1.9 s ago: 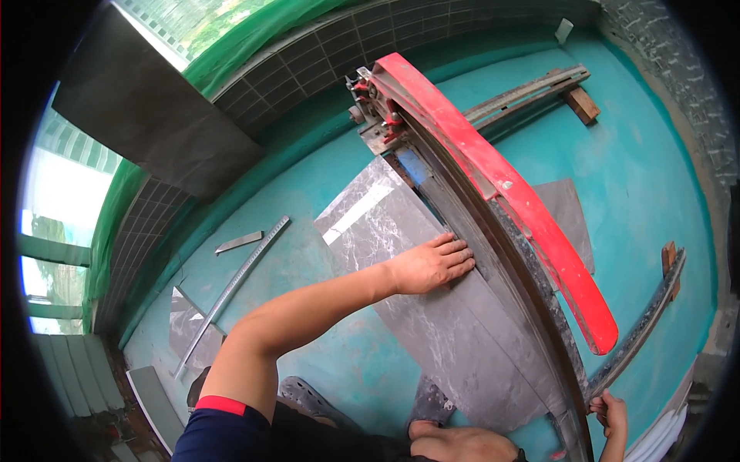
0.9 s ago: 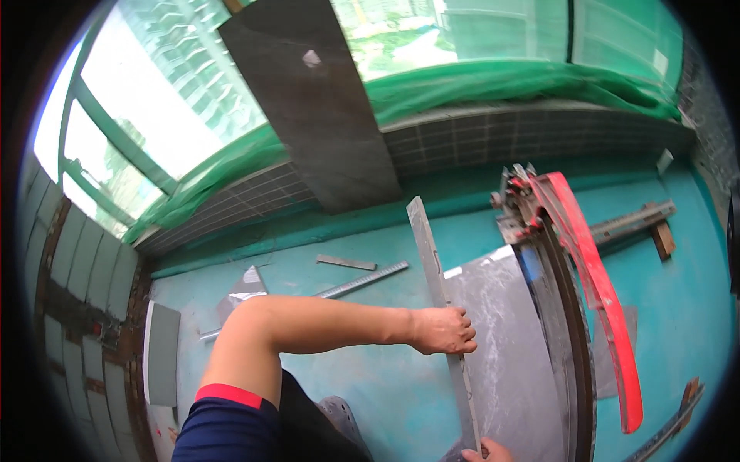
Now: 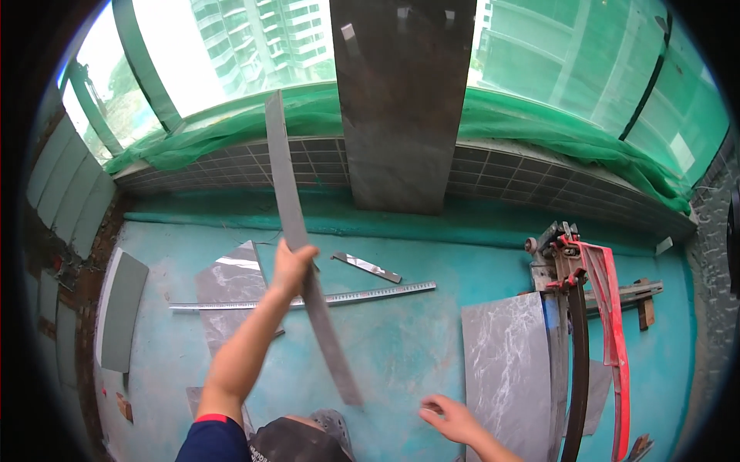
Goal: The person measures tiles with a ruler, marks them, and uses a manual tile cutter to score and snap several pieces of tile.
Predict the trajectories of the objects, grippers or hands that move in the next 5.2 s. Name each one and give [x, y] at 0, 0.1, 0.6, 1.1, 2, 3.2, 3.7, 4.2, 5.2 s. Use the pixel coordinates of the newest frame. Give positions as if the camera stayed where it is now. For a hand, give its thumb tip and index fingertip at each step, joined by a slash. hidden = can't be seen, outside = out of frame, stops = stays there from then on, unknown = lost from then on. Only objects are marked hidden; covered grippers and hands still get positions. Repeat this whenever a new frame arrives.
narrow grey tile strip: [302, 254] [285, 249] [289, 234] [334, 240] stops
large grey marbled tile: [509, 375] [509, 375] [509, 375] [491, 408] [507, 406] [524, 405] [548, 433] [549, 427] [509, 400]
left hand: [315, 247]/[305, 241] [297, 232]/[287, 224] [296, 215]/[274, 206] [476, 305]/[462, 290] [505, 280]/[495, 284] [521, 269]/[517, 266] [612, 271]/[603, 256] [610, 280]/[599, 281] [506, 269]/[496, 262]
right hand: [421, 414]/[428, 403] [448, 424]/[450, 422] outside outside outside outside outside outside outside

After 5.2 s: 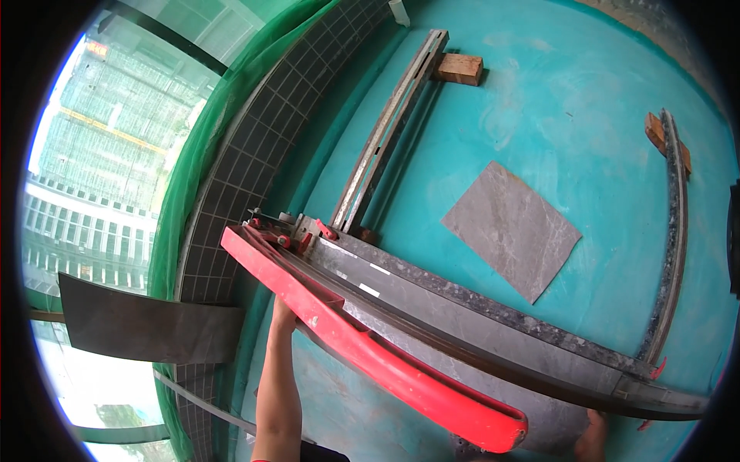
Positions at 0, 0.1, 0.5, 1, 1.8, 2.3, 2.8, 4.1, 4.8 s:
large grey marbled tile: [422, 350] [424, 349] [454, 374] [428, 348] [431, 333] [451, 329] [438, 350] [431, 327] [429, 328]
red tile cutter handle: [353, 343] [353, 343] [353, 343] [353, 343] [353, 343] [474, 304] [712, 359] [455, 240] [371, 246]
left hand: [293, 281]/[295, 276] [296, 277]/[297, 273] [300, 249]/[305, 244] [297, 268]/[297, 262] [318, 264]/[323, 278] [325, 251]/[327, 262] [309, 270]/[313, 279] [316, 257]/[316, 266] [309, 258]/[320, 264]
right hand: [590, 405]/[580, 402] [589, 406]/[580, 403] [588, 411]/[593, 402] [592, 406]/[583, 402] [547, 380]/[546, 328] [628, 446]/[639, 417] unknown

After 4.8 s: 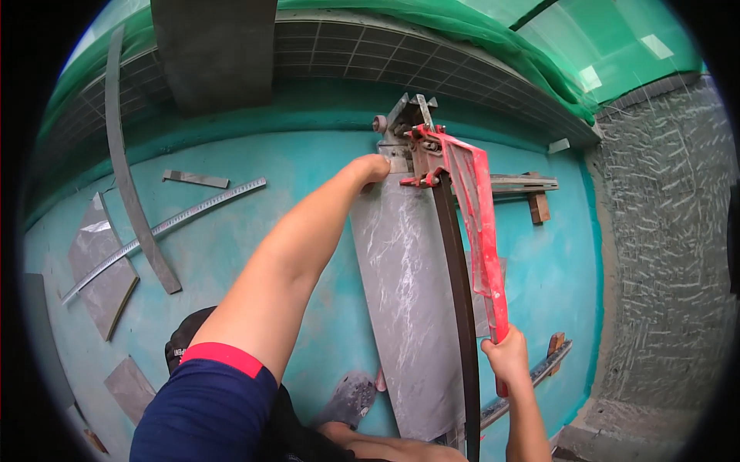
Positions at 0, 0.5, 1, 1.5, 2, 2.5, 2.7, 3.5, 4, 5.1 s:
large grey marbled tile: [410, 295] [414, 294] [396, 295] [397, 313] stops
narrow grey tile strip: hidden hidden hidden [453, 365] [451, 332] [454, 341] [453, 320] [460, 315] [457, 311] [516, 268]
red tile cutter handle: [488, 237] [490, 246] [494, 271] stops
left hand: [398, 163]/[384, 171] [397, 170]/[388, 178] [380, 158]/[368, 169] [347, 137]/[335, 143] [299, 141]/[287, 143] [288, 202]/[280, 198] [276, 218]/[269, 213] [275, 230]/[266, 224] [208, 296]/[200, 320] [199, 266]/[208, 325]
right hand: [492, 343]/[498, 336] [488, 344]/[494, 339] [526, 314]/[506, 322] [473, 426]/[467, 429] [473, 426]/[461, 426] [473, 425]/[458, 426] [475, 425]/[458, 424] [483, 422]/[478, 421] [467, 426]/[470, 421] [514, 352]/[507, 370]

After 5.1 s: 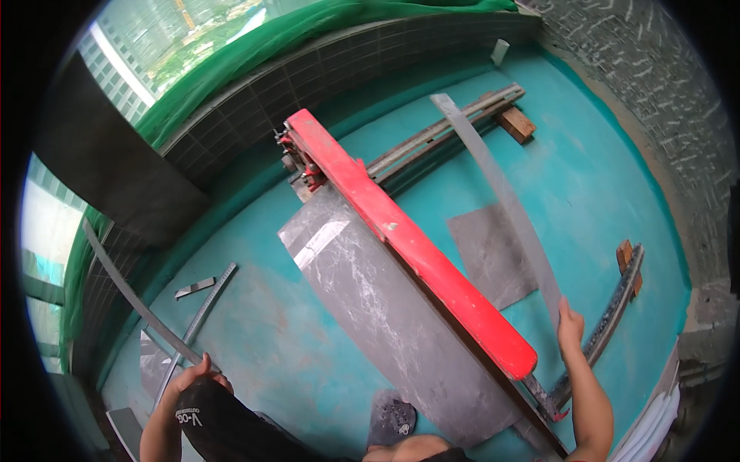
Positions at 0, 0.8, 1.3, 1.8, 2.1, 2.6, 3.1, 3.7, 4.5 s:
narrow grey tile strip: [515, 208] [490, 157] hidden hidden hidden hidden hidden hidden hidden
long steel ruler: [191, 333] [191, 333] [191, 333] [179, 315] [181, 281] [96, 215] [56, 238] [44, 217] [89, 193]
left hand: [202, 352]/[224, 392] [189, 399]/[200, 442] [199, 325]/[195, 320] [224, 244]/[222, 242] [166, 204]/[170, 180] [111, 241]/[115, 248] [50, 211]/[60, 199] [43, 213]/[49, 204] [125, 220]/[130, 228]
right hand: [560, 304]/[564, 325] [562, 264]/[569, 261] [662, 252]/[662, 249] [225, 236]/[251, 238] [158, 264]/[177, 247] [120, 118]/[128, 121] [79, 155]/[82, 172] [58, 204]/[66, 196] [77, 172]/[90, 165]

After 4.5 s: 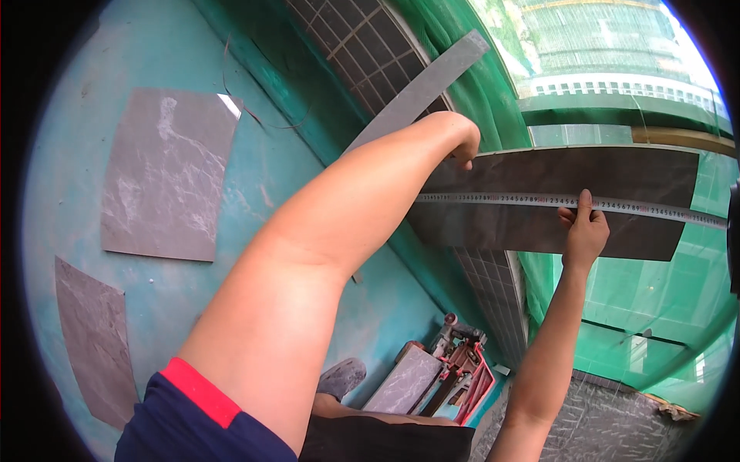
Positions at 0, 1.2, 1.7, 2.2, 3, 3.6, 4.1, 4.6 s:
long steel ruler: [555, 201] [612, 195] [611, 196] [613, 194] [612, 194] [614, 194] [615, 199] [580, 199]
left hand: [467, 173]/[446, 160] [477, 167]/[469, 154] [479, 171]/[468, 153] [479, 171]/[468, 153] [477, 170]/[467, 152] [478, 167]/[468, 151] [477, 165]/[467, 150] [514, 181]/[498, 162]
right hand: [590, 189]/[575, 208] [575, 184]/[555, 206] [574, 185]/[554, 206] [575, 184]/[555, 207] [573, 185]/[554, 206] [573, 184]/[554, 205] [574, 188]/[555, 208] [579, 188]/[566, 214]

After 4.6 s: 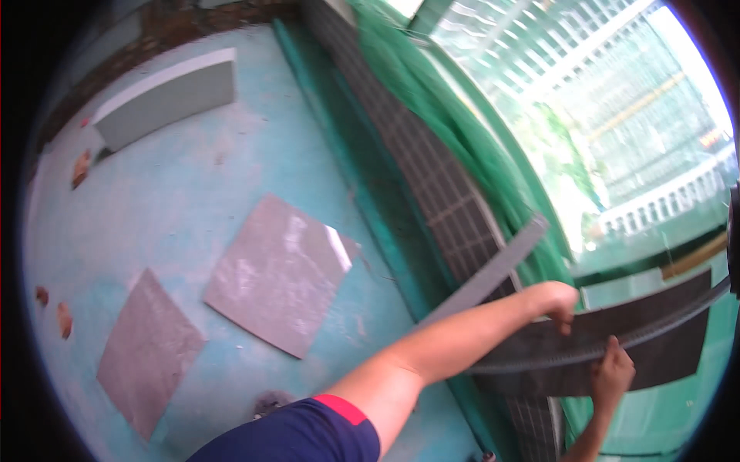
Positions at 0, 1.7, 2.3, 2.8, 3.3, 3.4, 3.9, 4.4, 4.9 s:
right hand: [614, 337]/[603, 360] outside outside outside outside outside outside outside outside

